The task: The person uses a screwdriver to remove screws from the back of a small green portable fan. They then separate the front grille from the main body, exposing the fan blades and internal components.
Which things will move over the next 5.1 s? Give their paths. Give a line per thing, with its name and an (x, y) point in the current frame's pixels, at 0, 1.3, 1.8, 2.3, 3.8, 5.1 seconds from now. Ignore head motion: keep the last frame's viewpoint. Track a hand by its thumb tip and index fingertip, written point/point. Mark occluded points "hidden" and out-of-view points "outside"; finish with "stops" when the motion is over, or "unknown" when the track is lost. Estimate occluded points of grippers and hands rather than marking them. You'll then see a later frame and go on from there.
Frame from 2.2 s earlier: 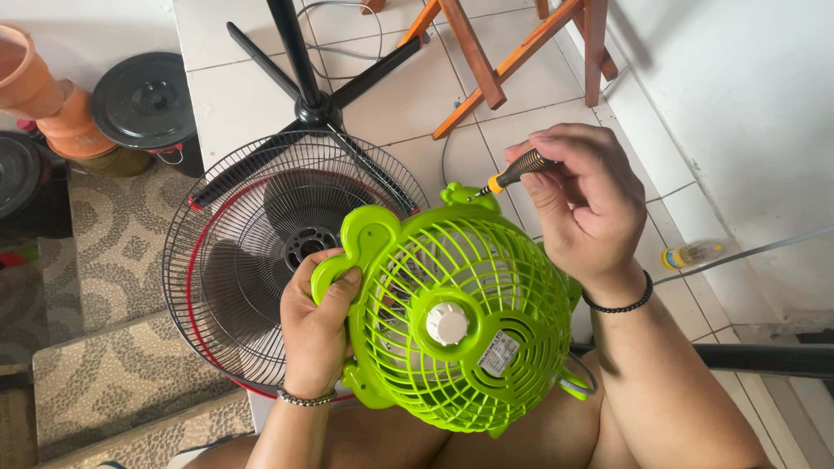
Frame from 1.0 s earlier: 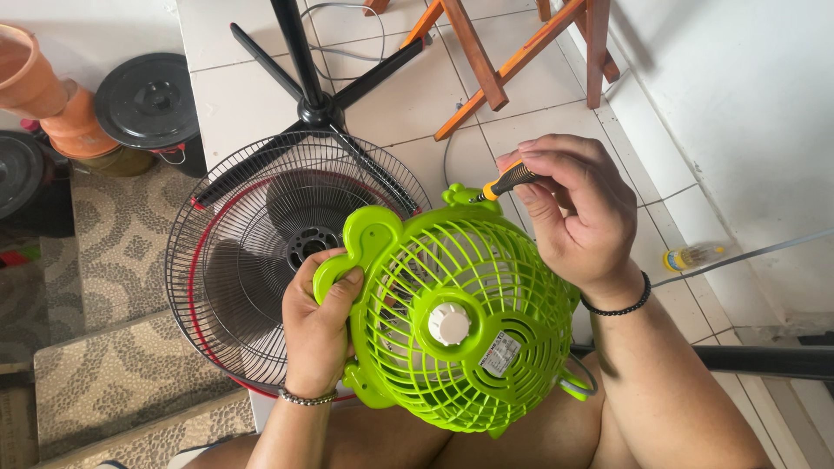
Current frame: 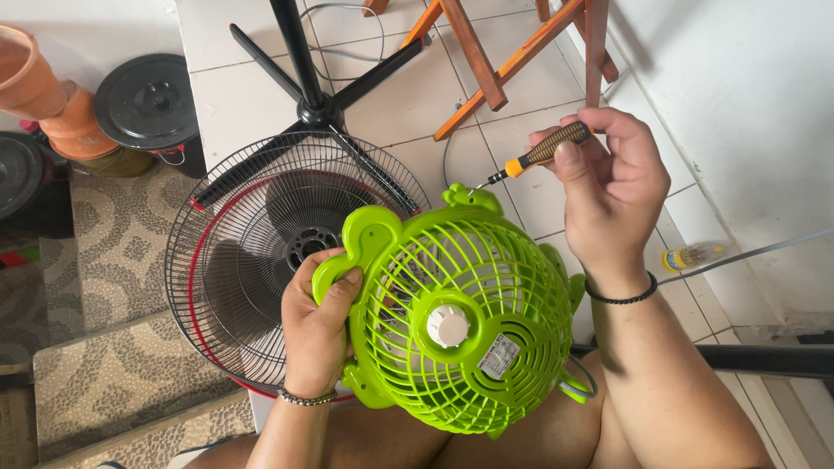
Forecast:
small green portable fan: (457, 319) (419, 338) (425, 342) (430, 346) (430, 341) (414, 276)
orange and black screwdriver: (534, 156) (578, 196) (572, 201) (552, 199) (573, 220) (552, 211)
small metal screw: (473, 191) (550, 185) (557, 179) (542, 186) hidden hidden
left hand: (352, 273)/(351, 256) (334, 277)/(337, 261) (341, 280)/(343, 259) (345, 284)/(347, 266) (346, 284)/(346, 268) (297, 301)/(290, 285)
right hand: (564, 144)/(578, 119) (584, 189)/(596, 189) (568, 193)/(564, 191) (548, 202)/(549, 197) (559, 173)/(557, 192) (511, 215)/(532, 228)

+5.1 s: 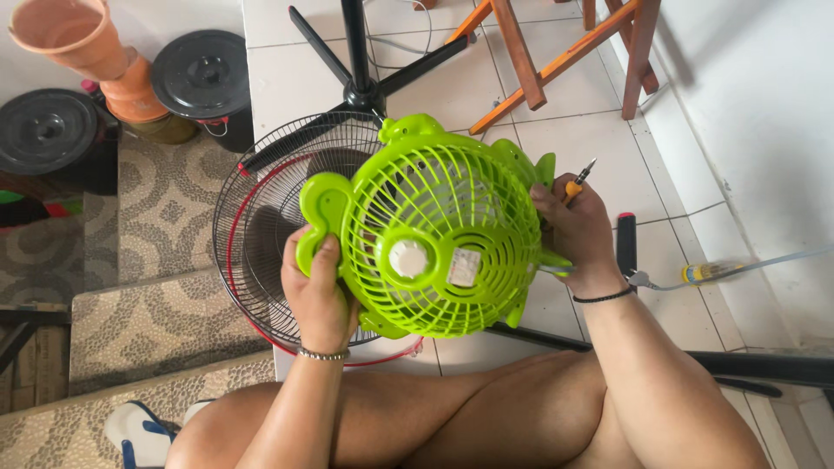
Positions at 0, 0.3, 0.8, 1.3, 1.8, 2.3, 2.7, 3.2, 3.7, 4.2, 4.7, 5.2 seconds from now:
small green portable fan: (437, 234) (439, 231) (436, 316) (458, 342) (457, 345) stops
orange and black screwdriver: (573, 188) (576, 184) (509, 203) (490, 218) (500, 224) (457, 249) (449, 250) (439, 257) (437, 258) (435, 263) (440, 262) (444, 261)
left hand: (329, 244)/(324, 229) (337, 240)/(329, 225) (389, 270)/(391, 229) (420, 275)/(430, 264) (421, 279)/(433, 260) (424, 280)/(436, 239) stops
right hand: (534, 189)/(553, 203) (545, 180)/(563, 192) (475, 225)/(500, 222) (462, 241)/(487, 236) (500, 245)/(492, 211) (465, 250)/(459, 237) (455, 256)/(446, 234) (438, 285)/(448, 252) (447, 271)/(424, 239) (445, 279)/(433, 255) (434, 291)/(428, 268) (442, 275)/(442, 250)

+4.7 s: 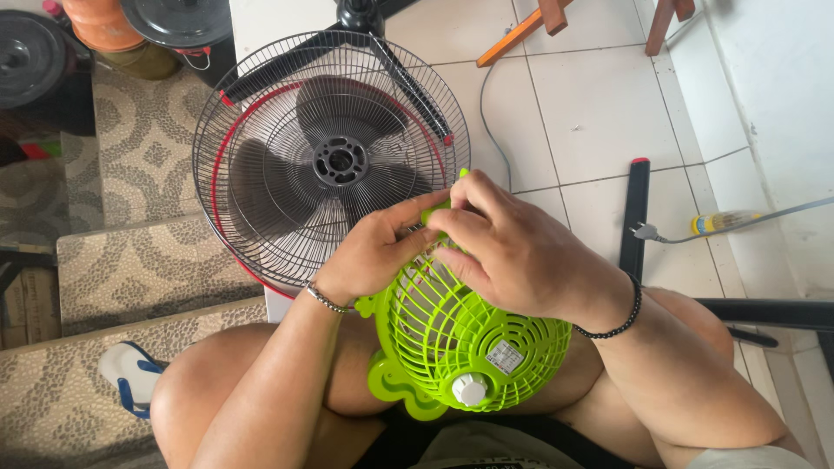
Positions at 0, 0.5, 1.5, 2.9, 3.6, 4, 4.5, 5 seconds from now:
orange and black screwdriver: (456, 215) (460, 214) (469, 226) (467, 207) (466, 209) (476, 201) (533, 163) (660, 87)
small metal screw: hidden hidden hidden hidden hidden hidden (466, 189) (607, 81)
right hand: (449, 248)/(444, 222) (457, 230)/(459, 202) (455, 234)/(448, 199) (480, 215)/(469, 178) (473, 216)/(470, 189) (482, 207)/(482, 179) (553, 160)/(551, 136) (697, 78)/(694, 81)

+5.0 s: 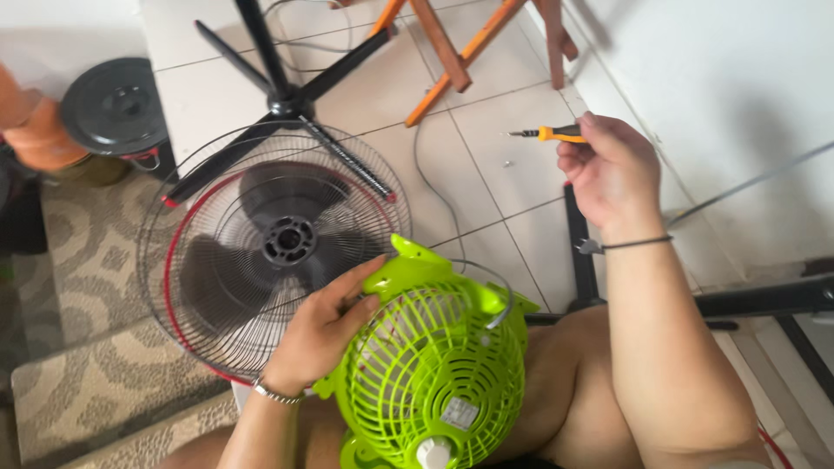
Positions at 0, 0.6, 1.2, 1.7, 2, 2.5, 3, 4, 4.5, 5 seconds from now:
small green portable fan: (427, 365) (422, 349) (420, 348) (425, 350) (427, 351) (434, 344) (437, 364) (441, 362) (437, 364) (434, 366)
orange and black screwdriver: (558, 133) (531, 191) (533, 200) (523, 177) (517, 175) (505, 170) (487, 163) (461, 243) (436, 252) (427, 256)
small metal screw: (513, 134) (508, 173) (516, 175) hidden hidden hidden hidden hidden hidden hidden
left hand: (380, 304)/(383, 258) (362, 315)/(369, 278) (359, 318)/(366, 284) (361, 314)/(369, 282) (357, 317)/(364, 284) (354, 316)/(360, 278) (389, 305)/(395, 262) (388, 305)/(394, 262) stops
right hand: (585, 122)/(585, 124) (538, 186)/(539, 181) (522, 183)/(519, 188) (516, 176)/(517, 182) (512, 178)/(516, 184) (508, 180)/(518, 175) (488, 178)/(484, 154) (467, 255)/(465, 226) (441, 283)/(435, 251) (425, 281)/(432, 244)

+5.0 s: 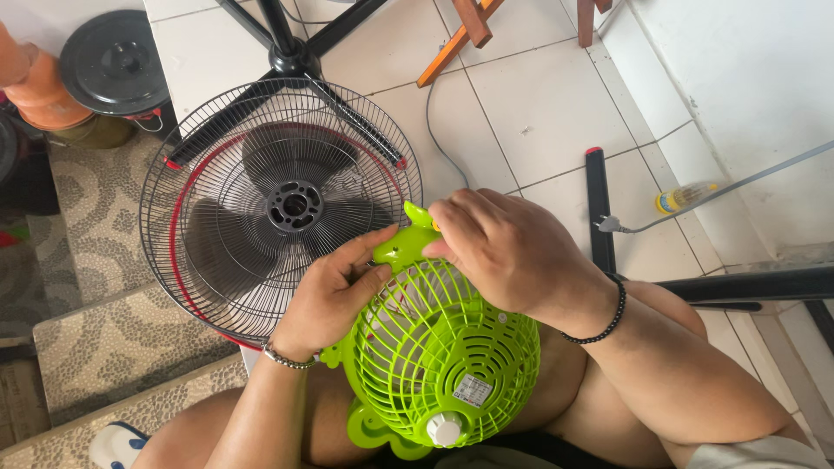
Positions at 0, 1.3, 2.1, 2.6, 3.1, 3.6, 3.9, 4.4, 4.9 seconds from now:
orange and black screwdriver: (435, 224) hidden hidden hidden hidden hidden hidden (447, 220) (457, 225)
right hand: (433, 251)/(441, 211) (419, 249)/(440, 220) (434, 248)/(431, 235) (426, 256)/(431, 229) (441, 236)/(464, 224) (443, 247)/(455, 238) (430, 244)/(446, 221) (443, 237)/(455, 213) (457, 238)/(451, 218)

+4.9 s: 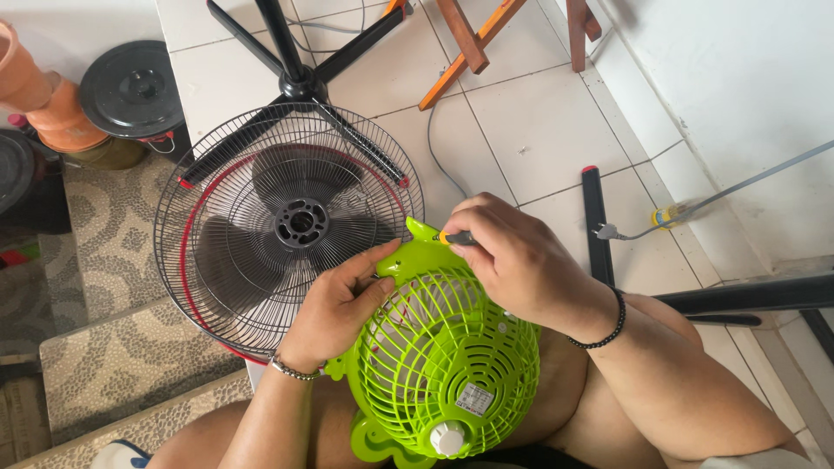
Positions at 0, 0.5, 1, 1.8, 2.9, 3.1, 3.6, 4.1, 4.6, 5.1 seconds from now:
orange and black screwdriver: (456, 238) (457, 235) (451, 236) (459, 234) (444, 237) (443, 237) (442, 238) (430, 236) (444, 242) (435, 242)
right hand: (457, 251)/(450, 232) (459, 248)/(445, 219) (460, 250)/(446, 219) (474, 240)/(456, 216) (441, 256)/(446, 219) (447, 269)/(442, 237) (441, 252)/(450, 221) (453, 252)/(444, 234) (445, 262)/(451, 243) (454, 253)/(452, 246)

